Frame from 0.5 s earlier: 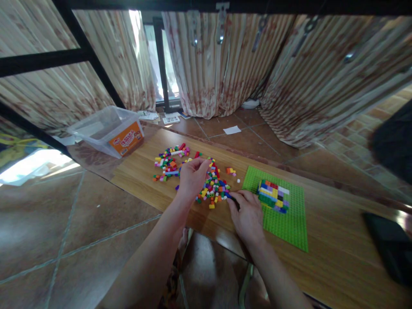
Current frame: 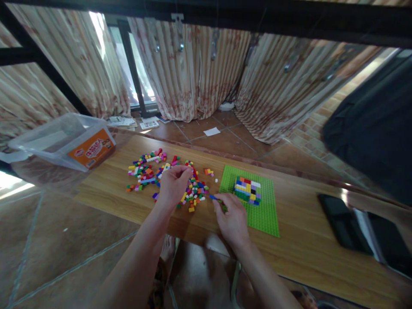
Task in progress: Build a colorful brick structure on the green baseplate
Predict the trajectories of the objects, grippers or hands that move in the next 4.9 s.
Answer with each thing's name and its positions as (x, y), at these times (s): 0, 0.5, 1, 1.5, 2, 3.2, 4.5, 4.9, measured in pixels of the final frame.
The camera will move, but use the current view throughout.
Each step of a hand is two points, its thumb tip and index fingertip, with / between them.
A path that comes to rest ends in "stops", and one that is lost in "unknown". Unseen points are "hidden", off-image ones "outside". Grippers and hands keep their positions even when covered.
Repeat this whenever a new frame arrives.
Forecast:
blue brick: (212, 197) (209, 207) stops
green brick: hidden hidden hidden hidden hidden hidden (232, 196) (254, 206)
left hand: (192, 170)/(194, 174) (192, 170)/(195, 173) (182, 168)/(185, 172) (174, 175)/(178, 179) (175, 177)/(180, 180) (213, 195)/(215, 199) (230, 199)/(233, 199) (250, 208)/(254, 199)
right hand: (215, 201)/(212, 199) (213, 209)/(212, 205) (214, 200)/(212, 199) (203, 199)/(202, 196) (210, 197)/(208, 194) (257, 202)/(257, 200) (272, 201)/(269, 197) (256, 212)/(252, 208)

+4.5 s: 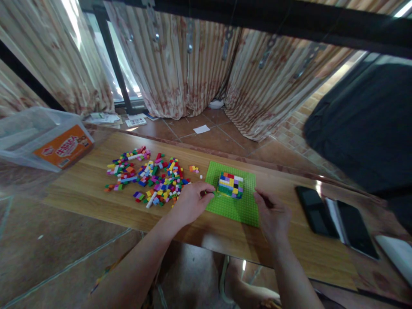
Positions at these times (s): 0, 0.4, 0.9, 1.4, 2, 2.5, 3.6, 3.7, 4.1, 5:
green brick: (214, 192) (235, 201) (240, 196) stops
small yellow brick: (175, 208) (175, 208) (175, 208) (175, 208) (175, 208) (175, 208) (175, 208) (177, 206) (192, 193) (208, 193)
left hand: (213, 196)/(216, 195) (232, 203)/(236, 194) (235, 207)/(239, 196) (235, 209)/(237, 196) (236, 210)/(238, 198) (226, 194)/(229, 188) (160, 163)/(159, 162) (161, 164)/(162, 163) (189, 189)/(188, 198) (187, 189)/(187, 197)
right hand: (253, 196)/(251, 192) (238, 207)/(234, 203) (247, 199)/(244, 197) (244, 198)/(242, 195) (243, 197)/(242, 196) (258, 194)/(257, 193) (173, 211)/(174, 203) (175, 209)/(174, 202) (193, 197)/(192, 187) (210, 194)/(208, 191)

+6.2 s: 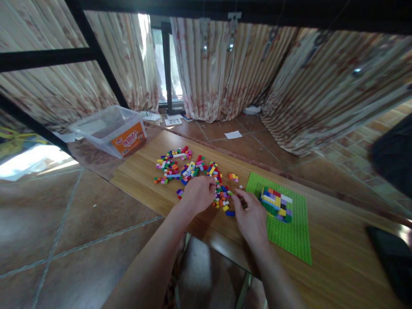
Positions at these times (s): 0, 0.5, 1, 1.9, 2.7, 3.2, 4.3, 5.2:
blue brick: (230, 213) (230, 213) (230, 213) (230, 213) (230, 213) (230, 213) (228, 213) (221, 210)
left hand: (213, 186)/(216, 192) (224, 192)/(227, 193) (255, 209)/(260, 212) (279, 236)/(279, 214) (279, 236)/(277, 214) (278, 228)/(279, 212) (205, 159)/(207, 159) (209, 163)/(210, 163)
right hand: (234, 197)/(233, 191) (238, 194)/(234, 193) (262, 214)/(256, 210) (288, 215)/(285, 213) (285, 210)/(289, 205) (299, 211)/(299, 206) (230, 216)/(228, 212) (225, 206)/(223, 205)

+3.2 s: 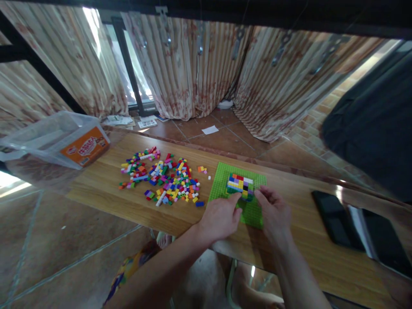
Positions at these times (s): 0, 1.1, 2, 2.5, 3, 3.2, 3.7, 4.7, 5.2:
blue brick: (200, 203) (198, 205) (191, 205) stops
orange brick: (201, 168) (201, 168) (201, 168) (201, 168) (200, 170) (197, 171) (201, 186) (209, 191) (205, 188)
magenta brick: hidden hidden hidden (193, 170) (194, 171) (190, 173) (194, 186) (204, 190) (198, 185)
left hand: (239, 210)/(241, 195) (163, 158)/(166, 158) (167, 160)/(169, 161) (144, 156)/(147, 156) (148, 157)/(154, 159) (169, 168)/(173, 166) (197, 192)/(202, 186) (208, 197)/(212, 192) (200, 191)/(203, 186)
right hand: (256, 191)/(258, 187) (198, 208)/(197, 204) (193, 200)/(192, 199) (202, 191)/(201, 190) (199, 172)/(193, 167) (195, 175)/(191, 173) (202, 188)/(201, 182) (208, 187)/(206, 188) (207, 184)/(205, 187)

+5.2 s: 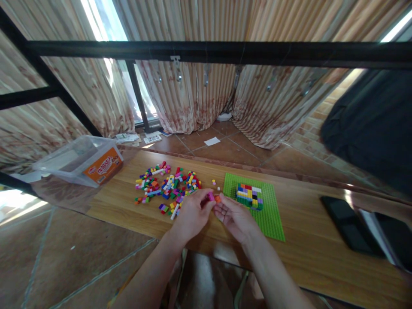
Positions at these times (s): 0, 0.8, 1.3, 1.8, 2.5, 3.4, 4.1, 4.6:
orange brick: (218, 199) (251, 198) (270, 198) (250, 201) (251, 202) stops
left hand: (214, 202)/(216, 197) (201, 196)/(207, 192) (203, 198)/(208, 189) (231, 206)/(235, 196) (236, 218)/(248, 204) stops
right hand: (220, 195)/(217, 198) (238, 199)/(235, 198) (265, 201)/(261, 196) (252, 204)/(247, 197) (253, 204)/(247, 198) (253, 203)/(246, 201) (252, 204)/(251, 201) (257, 210)/(247, 203)

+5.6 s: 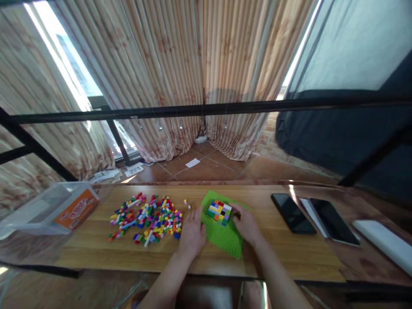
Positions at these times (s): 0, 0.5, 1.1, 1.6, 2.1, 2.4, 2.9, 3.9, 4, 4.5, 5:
green baseplate with brick structure: (222, 221) (224, 217) (231, 230) (230, 221) stops
pile of colorful bricks: (147, 218) (147, 218) (147, 218) (147, 218) (147, 218) (147, 218) (147, 218) (151, 222) (151, 222) (139, 227) (138, 226)
left hand: (202, 225)/(204, 206) outside/(142, 288) outside outside outside (140, 227)/(143, 217) (153, 215)/(152, 211) (145, 205)/(144, 203) (143, 204)/(143, 201) (120, 202)/(126, 202) (87, 209)/(103, 206)
right hand: (235, 216)/(227, 203) (236, 233)/(233, 220) (261, 272)/(256, 246) (248, 267)/(246, 250) (238, 261)/(237, 246) (233, 258)/(231, 246) (233, 258)/(231, 248) (172, 205)/(180, 198) (168, 208)/(175, 199) (157, 207)/(160, 200) (148, 206)/(149, 202)

